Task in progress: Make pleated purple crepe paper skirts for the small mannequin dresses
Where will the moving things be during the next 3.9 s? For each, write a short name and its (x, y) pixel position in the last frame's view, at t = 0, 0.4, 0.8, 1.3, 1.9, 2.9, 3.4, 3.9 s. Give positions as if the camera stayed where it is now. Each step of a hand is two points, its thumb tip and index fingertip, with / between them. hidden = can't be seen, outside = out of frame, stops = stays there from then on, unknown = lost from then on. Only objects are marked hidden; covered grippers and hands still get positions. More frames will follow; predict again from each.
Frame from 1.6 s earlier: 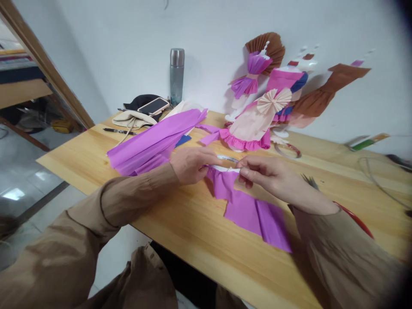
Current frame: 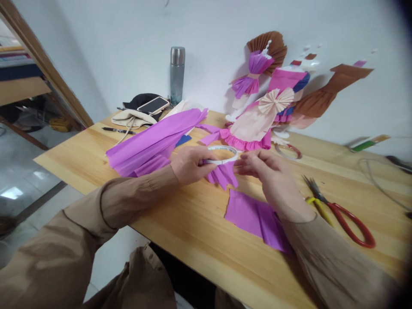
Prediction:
white tape roll: (221, 154) (222, 150) (222, 152) (222, 154) (225, 160) (230, 149) (228, 152) (226, 155)
pleated purple crepe paper strip: (221, 173) (225, 170) (219, 175) (218, 173) (221, 181) (213, 168) (209, 170) (209, 171)
left hand: (217, 163)/(217, 165) (217, 161)/(220, 160) (217, 161)/(218, 166) (216, 163)/(217, 166) (220, 169)/(224, 168) (214, 154)/(208, 149) (217, 165)/(209, 163) (215, 162)/(207, 160)
right hand: (243, 156)/(237, 157) (226, 170)/(232, 172) (227, 176)/(221, 176) (221, 181)/(215, 182) (243, 165)/(229, 160) (240, 165)/(238, 165) (239, 165)/(237, 167) (237, 169)/(235, 170)

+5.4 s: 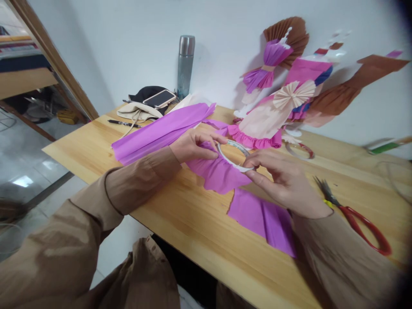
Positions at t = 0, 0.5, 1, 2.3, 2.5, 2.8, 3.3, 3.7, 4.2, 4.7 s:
left hand: (218, 159)/(217, 156) (219, 160)/(218, 156) (218, 159)/(217, 156) (218, 155)/(216, 154) (219, 157)/(216, 150) (220, 155)/(215, 150) (219, 156)/(210, 153) (218, 152)/(213, 154) (220, 154)/(216, 147) (219, 155)/(212, 149)
right hand: (246, 170)/(245, 173) (247, 171)/(247, 174) (247, 172)/(248, 175) (246, 171)/(246, 174) (246, 173)/(244, 174) (248, 172)/(245, 173) (247, 175)/(245, 175) (247, 181)/(243, 182) (250, 176)/(249, 177) (249, 177)/(248, 178)

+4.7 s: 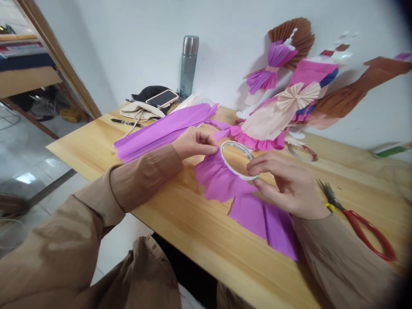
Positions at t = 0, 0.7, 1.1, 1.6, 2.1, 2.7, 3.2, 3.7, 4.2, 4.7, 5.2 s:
white tape roll: (239, 160) (238, 169) (253, 159) (256, 156) (235, 151) (233, 145) stops
pleated purple crepe paper strip: (220, 178) (230, 194) (245, 185) (247, 186) (241, 180) (241, 176) (239, 178) stops
left hand: (222, 155)/(214, 150) (211, 164)/(218, 167) (219, 154)/(244, 154) (249, 169)/(261, 168) (239, 166)/(230, 168) (238, 162)/(229, 165) (237, 163)/(229, 163) (237, 163)/(227, 164) stops
right hand: (252, 178)/(250, 179) (258, 179)/(255, 180) (275, 170)/(270, 173) (270, 168)/(269, 172) (257, 159)/(260, 144) (258, 162)/(258, 163) (250, 169)/(242, 162) (251, 165)/(252, 171) (254, 163)/(251, 171) (247, 166)/(247, 173) (246, 165)/(250, 172)

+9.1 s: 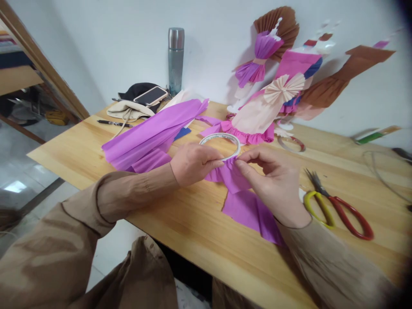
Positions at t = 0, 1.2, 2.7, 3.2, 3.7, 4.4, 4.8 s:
white tape roll: (220, 148) (226, 146) (222, 133) (228, 145) (216, 133) (216, 141) (222, 151)
pleated purple crepe paper strip: (229, 174) (226, 172) (223, 154) (231, 174) (214, 158) (211, 165) (210, 175)
left hand: (225, 163)/(214, 168) (224, 156)/(222, 160) (218, 140)/(207, 147) (220, 159)/(221, 158) (212, 150)/(214, 149) (210, 149)/(214, 149) (206, 155)/(215, 156)
right hand: (237, 162)/(238, 166) (233, 161)/(236, 168) (230, 167)/(236, 179) unknown

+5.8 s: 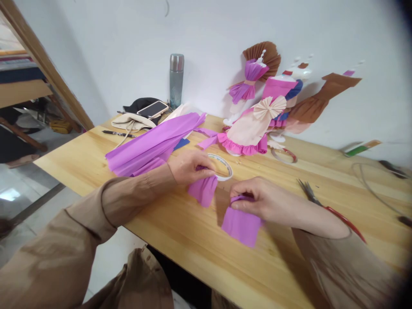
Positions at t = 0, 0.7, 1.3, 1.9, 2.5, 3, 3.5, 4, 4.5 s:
white tape roll: (218, 167) (217, 161) (218, 162) (219, 163) (219, 158) stops
pleated purple crepe paper strip: (203, 189) (206, 184) (207, 187) (208, 188) (209, 183) (211, 185) stops
flat purple crepe paper piece: (241, 222) (238, 210) (239, 207) (234, 206) (233, 222) stops
left hand: (218, 174)/(213, 176) (216, 166)/(212, 170) (219, 168)/(215, 172) (220, 170)/(215, 174) (218, 165)/(212, 171) (220, 168)/(214, 173) (221, 167)/(213, 172) (221, 168)/(212, 173) (224, 168)/(212, 174)
right hand: (231, 205)/(242, 211) (227, 186)/(232, 187) (229, 178)/(230, 184) (229, 177)/(231, 182) (221, 179)/(222, 186) (223, 175)/(224, 184) (222, 175)/(224, 182) (223, 175)/(222, 181) (220, 174)/(225, 182)

